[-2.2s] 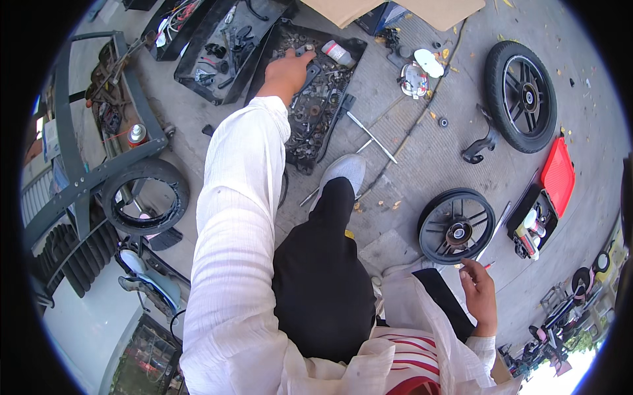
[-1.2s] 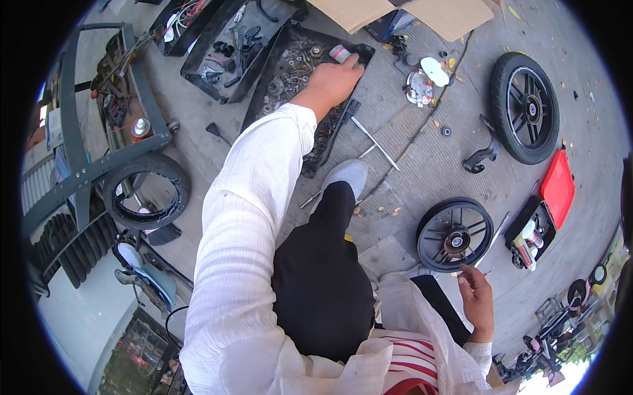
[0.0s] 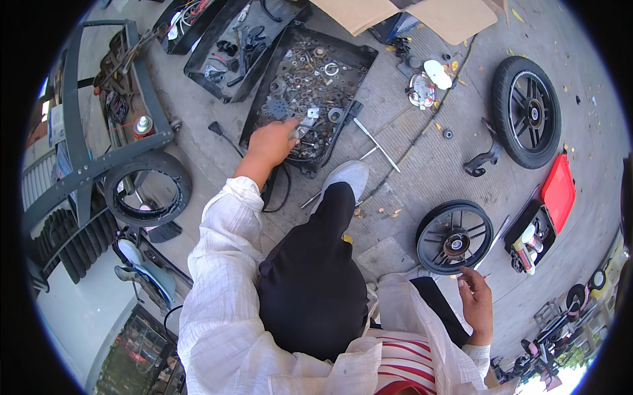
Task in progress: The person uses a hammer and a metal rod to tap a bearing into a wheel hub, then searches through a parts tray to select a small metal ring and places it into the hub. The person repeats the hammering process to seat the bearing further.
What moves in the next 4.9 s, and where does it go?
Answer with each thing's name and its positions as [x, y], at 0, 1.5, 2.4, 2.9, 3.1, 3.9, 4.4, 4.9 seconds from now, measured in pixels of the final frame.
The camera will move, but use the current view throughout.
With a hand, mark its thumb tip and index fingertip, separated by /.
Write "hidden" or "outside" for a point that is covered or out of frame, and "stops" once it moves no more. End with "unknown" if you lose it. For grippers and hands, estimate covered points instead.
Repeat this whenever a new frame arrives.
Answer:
black spoked wheel rim without tire: [455, 238] [455, 238] [455, 238] [456, 234] [452, 228] [471, 240] [483, 221] [471, 186]
hammer with metal handle: hidden hidden [444, 269] [437, 259] [437, 258] [436, 265] [434, 262] [433, 261]
left hand: [295, 141]/[295, 123] [297, 90]/[297, 80] [413, 218]/[410, 205] [423, 208]/[414, 205] [422, 201]/[413, 196] [454, 211]/[437, 209] [478, 184]/[463, 166] [466, 140]/[453, 127]
right hand: [461, 283]/[464, 270] [457, 285]/[461, 273] [438, 290]/[441, 286] [432, 275]/[439, 274] [433, 275]/[440, 273] [430, 283]/[436, 282] [427, 283]/[432, 282] [425, 284]/[431, 283]

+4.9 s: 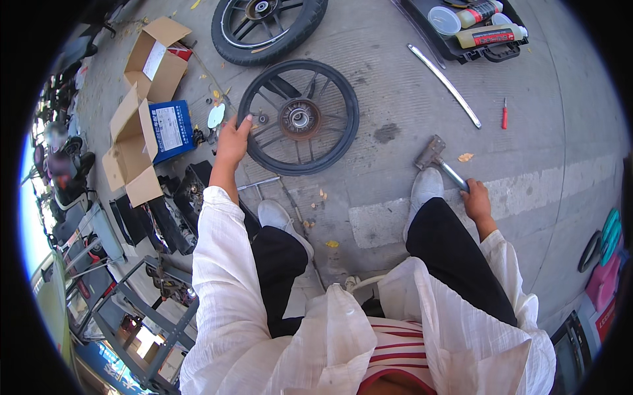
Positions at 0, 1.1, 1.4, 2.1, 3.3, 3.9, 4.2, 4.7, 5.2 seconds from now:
hammer with metal handle: [443, 166] [450, 166] [444, 164] [446, 166] [343, 183] [316, 173] [299, 182] [295, 182] [244, 243]
T-handle socket wrench: [259, 189] [259, 186] [236, 170] [256, 179] [288, 152] [278, 148] [284, 154] [277, 152] [277, 153]
left hand: [251, 116]/[250, 118] [267, 190]/[259, 193] [244, 170]/[243, 172] [249, 211]/[249, 223] [284, 176]/[286, 184] [278, 172]/[279, 180] [285, 174]/[285, 183] stops
right hand: [464, 193]/[468, 185] [468, 193]/[473, 185] [463, 193]/[466, 187] [459, 185]/[469, 191] [369, 199]/[389, 206] [344, 189]/[361, 189] [330, 192]/[347, 192] [329, 189]/[348, 192] [295, 239]/[331, 211]

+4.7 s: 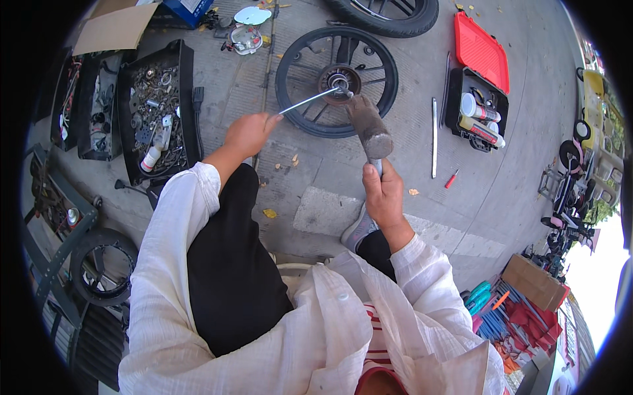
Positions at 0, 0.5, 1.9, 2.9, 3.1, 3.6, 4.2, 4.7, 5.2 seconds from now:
black spoked wheel rim without tire: [337, 82] [337, 82] [337, 82] [337, 82] [337, 82] [292, 59] [325, 93] [329, 94] [316, 85]
hammer with metal handle: [374, 144] [473, 193] [353, 106] [369, 148] [353, 152] [348, 165] stops
T-handle socket wrench: [313, 98] [311, 98] [305, 86] [277, 80] [263, 80] [240, 77] [241, 78] [277, 102] [222, 53]
curved black metal bracket: [346, 50] [346, 50] [346, 50] [346, 50] [346, 50] [346, 50] [346, 50] [346, 50] [333, 50]
left hand: [280, 117]/[264, 129] [280, 117]/[265, 128] [275, 111]/[265, 123] [251, 110]/[247, 123] [240, 114]/[238, 133] [222, 117]/[221, 137] [221, 118]/[220, 141] [245, 127]/[236, 143] [224, 105]/[226, 111]
right hand: [365, 165]/[368, 175] [415, 201]/[404, 188] [349, 137]/[352, 152] [359, 168]/[363, 178] [352, 173]/[362, 178] [334, 78]/[347, 81] [365, 123]/[371, 121] [366, 116]/[366, 120] [343, 112]/[363, 109]

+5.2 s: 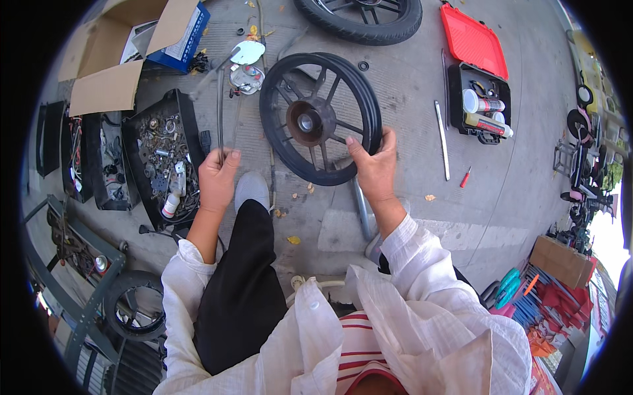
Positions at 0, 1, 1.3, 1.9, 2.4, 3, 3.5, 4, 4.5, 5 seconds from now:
black spoked wheel rim without tire: [318, 119] [270, 147] [279, 137] [327, 110] [341, 110] stops
hammer with metal handle: [362, 202] [362, 202] [362, 202] [362, 202] [362, 202] [360, 184] [361, 183] [378, 199] [374, 161] [375, 160]
T-handle socket wrench: [221, 99] [186, 72] [191, 60] [249, 50] [258, 75] [320, 145] [314, 132] [306, 124] [317, 130] [321, 129]
curved black metal bracket: [308, 76] [308, 73] [347, 80] [355, 74] stops
left hand: [234, 149]/[237, 154] [211, 132]/[217, 133] [215, 124]/[222, 126] [249, 115]/[261, 109] [249, 133]/[262, 135] [285, 173]/[274, 179] [285, 161]/[271, 171] [283, 153]/[272, 164] [289, 154]/[278, 162] [292, 151]/[280, 162]
right hand: [349, 139]/[369, 132] [321, 84]/[325, 93] [342, 106]/[332, 116] [360, 132]/[372, 101] [375, 98]/[372, 90] [358, 196]/[367, 194] [355, 202]/[363, 203] [368, 216]/[372, 226] [369, 189]/[367, 202] [377, 194]/[375, 206]

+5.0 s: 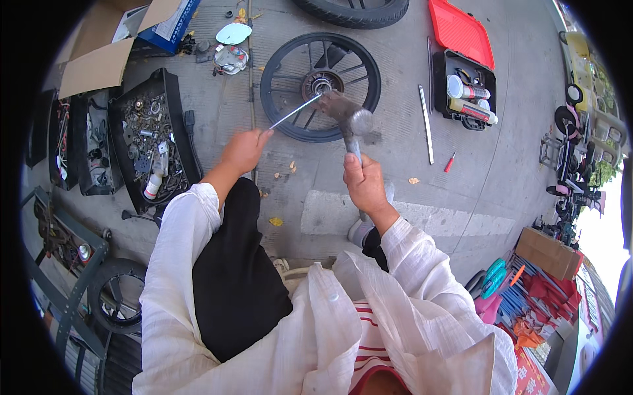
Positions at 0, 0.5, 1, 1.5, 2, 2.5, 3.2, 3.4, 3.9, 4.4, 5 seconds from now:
hammer with metal handle: [350, 128] [382, 142] [358, 133] [461, 177] [369, 140] [353, 113] [355, 137] [335, 169] [328, 188] stops
T-handle socket wrench: [299, 109] [297, 104] [298, 98] [299, 100] [304, 95] [299, 88] [277, 75] [262, 88] [206, 85] [210, 92] [208, 92]
left hand: [271, 131]/[258, 143] [269, 129]/[259, 141] [271, 125]/[262, 136] [273, 126]/[264, 137] [276, 119]/[264, 132] [273, 112]/[260, 124] [258, 106]/[250, 121] [243, 124]/[241, 144] [201, 129]/[207, 148] [201, 131]/[205, 153] [198, 134]/[203, 154]
right hand: [354, 165]/[353, 180] [375, 171]/[364, 192] [358, 162]/[354, 183] [410, 179]/[381, 166] [364, 170]/[359, 188] [348, 143]/[347, 166] [341, 160]/[341, 179] [332, 194]/[340, 202] [277, 269]/[276, 261] [281, 285]/[283, 284] [272, 269]/[277, 273]

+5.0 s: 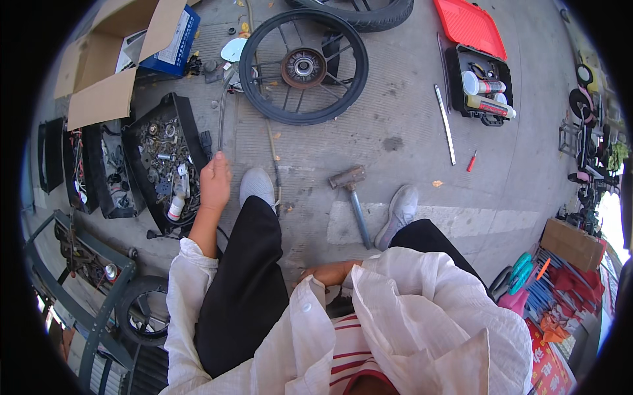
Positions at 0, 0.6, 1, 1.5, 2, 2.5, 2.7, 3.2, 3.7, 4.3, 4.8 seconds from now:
black spoked wheel rim without tire: [304, 67] [299, 66] [332, 85] [391, 109] [342, 99] stops
hammer with metal handle: [353, 197] [353, 197] [353, 197] [353, 197] [353, 197] [353, 197] [353, 197] [342, 187] [351, 188] [354, 198] [339, 187]
T-handle socket wrench: [222, 111] [218, 111] [207, 119] [217, 113] [215, 114] [229, 118] [274, 119] [275, 122] [153, 207] [255, 163] [317, 125]
left hand: [216, 154]/[224, 173] [213, 157]/[219, 177] [209, 159]/[219, 179] [216, 157]/[224, 175] [212, 159]/[221, 179] [221, 158]/[226, 178] [251, 159]/[247, 171] [238, 177]/[235, 176] [176, 270]/[184, 271] [230, 231]/[227, 246] [289, 159]/[273, 168]
right hand: [300, 282]/[305, 285] [287, 90]/[323, 46] [342, 96]/[356, 68] [431, 114]/[362, 100] [332, 121]/[364, 80] [326, 120]/[358, 80] [336, 123]/[368, 90] [352, 217]/[355, 211] [341, 220]/[344, 210] [355, 226]/[356, 221] [346, 220]/[351, 211]

